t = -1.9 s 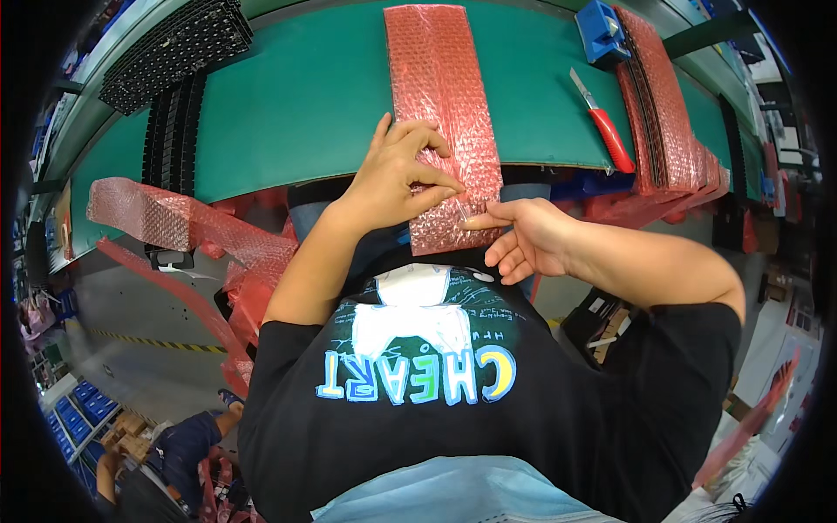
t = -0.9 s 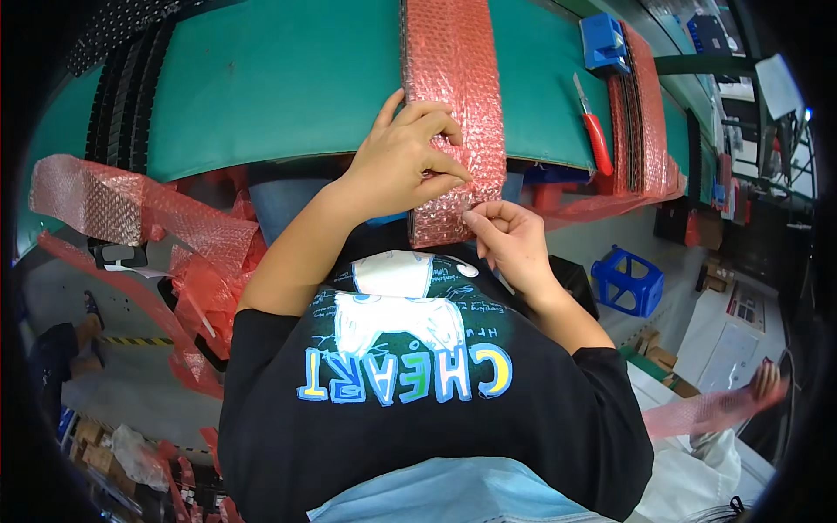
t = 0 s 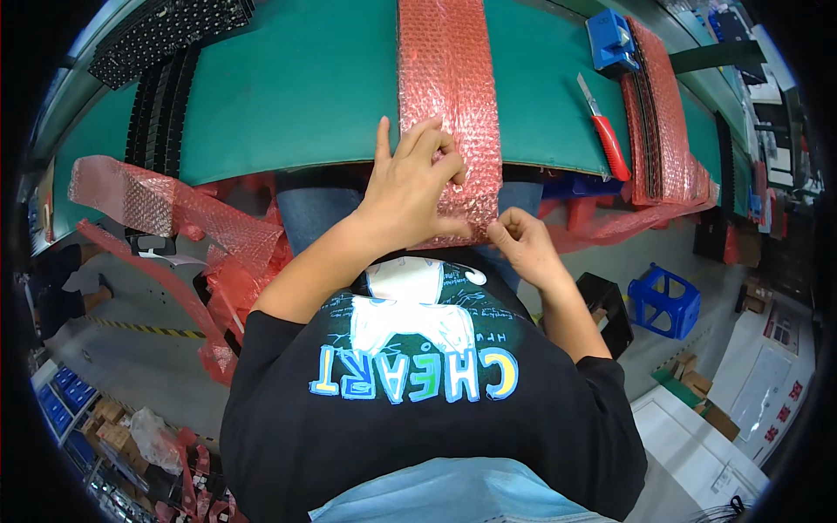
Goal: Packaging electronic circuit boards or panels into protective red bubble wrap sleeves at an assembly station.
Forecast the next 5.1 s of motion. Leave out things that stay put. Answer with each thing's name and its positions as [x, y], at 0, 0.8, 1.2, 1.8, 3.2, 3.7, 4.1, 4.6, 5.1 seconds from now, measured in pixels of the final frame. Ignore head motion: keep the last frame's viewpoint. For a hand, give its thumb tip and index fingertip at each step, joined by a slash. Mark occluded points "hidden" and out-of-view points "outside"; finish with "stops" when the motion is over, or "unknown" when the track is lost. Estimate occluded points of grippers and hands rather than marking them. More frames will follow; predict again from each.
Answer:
bundle of boards wrapped in red bubble wrap: [449, 111] [587, 103] [683, 115] [661, 111] stops
long red bubble wrap strip: hidden hidden hidden hidden [179, 353] [123, 355] [100, 340] [95, 392] [166, 327]
left hand: [456, 224]/[452, 181] [397, 124]/[388, 91] [402, 109]/[397, 81] [399, 148]/[394, 143] [134, 396]/[128, 377] unknown
right hand: [485, 225]/[499, 237] [609, 211]/[595, 176] [693, 197]/[689, 175] [622, 65]/[623, 42] [319, 153]/[273, 121] [317, 155]/[278, 125] [313, 156]/[276, 126] [311, 158]/[278, 129] [314, 275]/[261, 258]

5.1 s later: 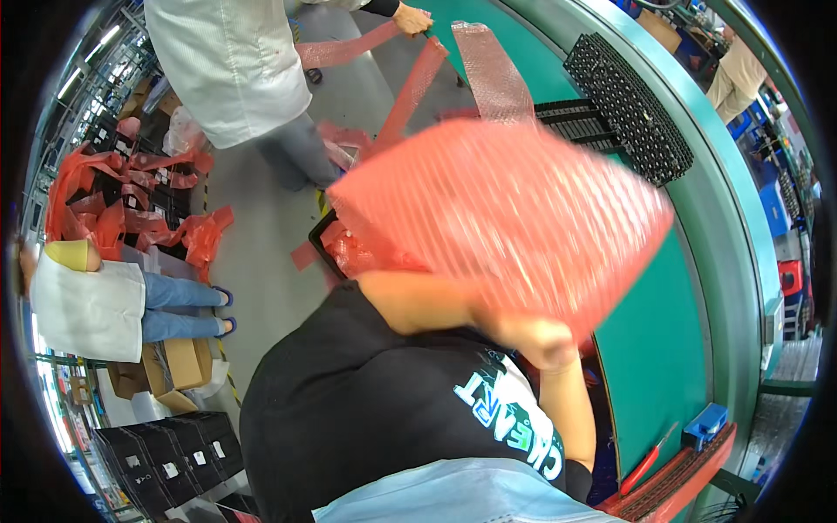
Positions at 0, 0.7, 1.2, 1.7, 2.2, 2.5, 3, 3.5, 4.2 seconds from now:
long red bubble wrap strip: [504, 216] [582, 342] [523, 302] [568, 430] [599, 478] [648, 356] [620, 346] [627, 338] [627, 330]
left hand: [569, 232]/[610, 198] [417, 197]/[493, 209] [327, 105]/[351, 118] [553, 248]/[553, 248] [543, 362]/[548, 352] [555, 371]/[602, 325] [573, 348]/[568, 348] [603, 313]/[604, 307] [655, 213]/[677, 184]
right hand: [547, 332]/[532, 281] [672, 469]/[683, 455] [669, 435]/[680, 412] [653, 485]/[672, 461] [640, 503]/[664, 476] [601, 422]/[633, 389] [625, 383]/[651, 374] [646, 363]/[659, 353] [640, 357]/[646, 354]

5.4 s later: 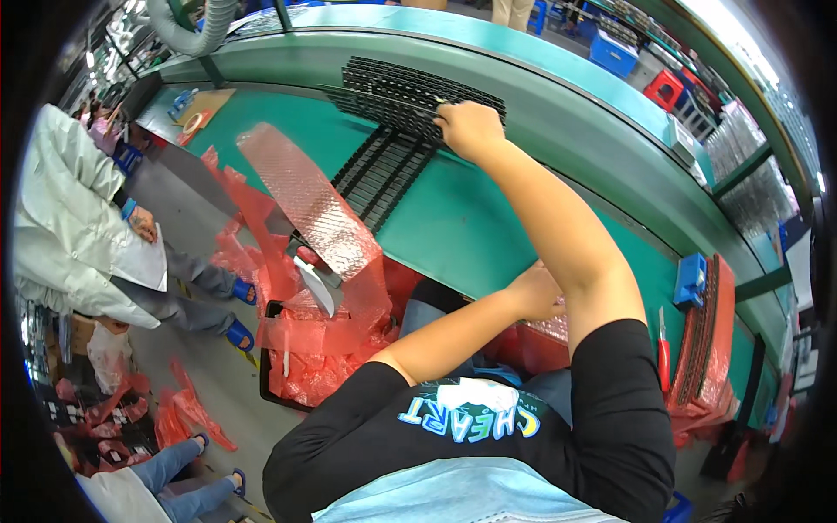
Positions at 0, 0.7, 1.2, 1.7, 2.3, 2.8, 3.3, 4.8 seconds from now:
long red bubble wrap strip: [543, 327] [551, 293] [599, 303] [594, 302] [585, 296] [592, 308] [592, 302] [586, 344]
black keyboard circuit board: [392, 111] [591, 312] [557, 323] [549, 317] [551, 317] [552, 324] [549, 321] hidden
left hand: [567, 304]/[579, 280] [566, 270]/[566, 235] [562, 276]/[560, 232] [555, 286]/[558, 255] [558, 290]/[563, 260] [566, 292]/[570, 266] [566, 279]/[565, 244] [521, 381]/[527, 380]
right hand: [441, 126]/[452, 125] [600, 365]/[596, 352] [561, 372]/[556, 362] [587, 350]/[589, 360] [570, 219]/[576, 217] [576, 234]/[581, 235] [572, 232]/[580, 235] unknown

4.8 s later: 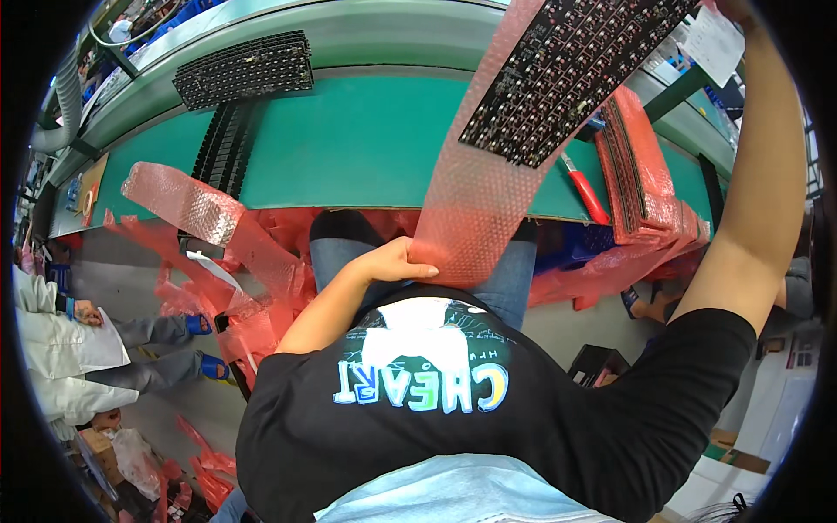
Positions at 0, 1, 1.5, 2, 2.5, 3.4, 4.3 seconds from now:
long red bubble wrap strip: [477, 203] [440, 141] [437, 148] [434, 139] [430, 138] [407, 121] [407, 121]
black keyboard circuit board: [243, 78] [243, 78] [243, 78] [243, 78] [241, 82] [448, 125] [436, 146]
left hand: [434, 270]/[442, 267] [421, 226]/[426, 222] [416, 241]/[422, 235] [396, 240]/[391, 239] [282, 43]/[259, 89] [426, 202]/[425, 163] [421, 215]/[402, 177]

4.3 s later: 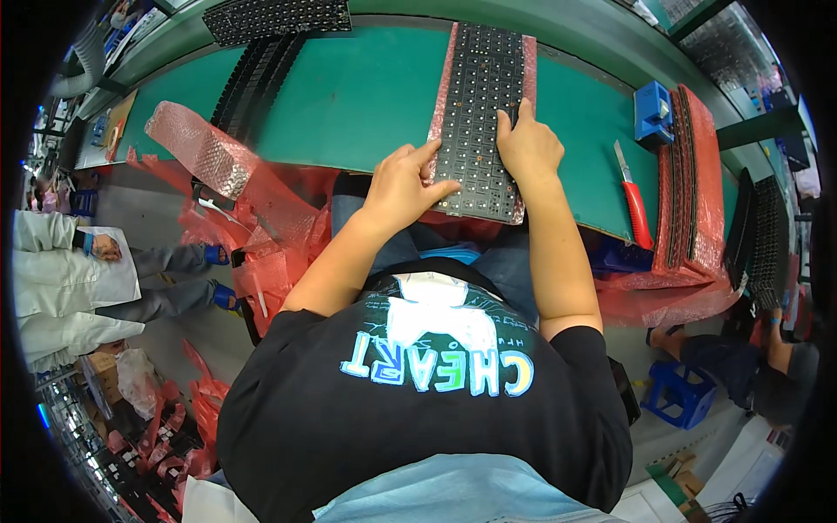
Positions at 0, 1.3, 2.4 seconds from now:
long red bubble wrap strip: [442, 111] [448, 107] [473, 68]
black keyboard circuit board: [481, 120] [489, 120] [507, 94]
left hand: [452, 193]/[439, 146] [450, 223]/[453, 163] [475, 214]/[472, 156]
right hand: [503, 114]/[527, 108] [507, 97]/[527, 104] [550, 1]/outside

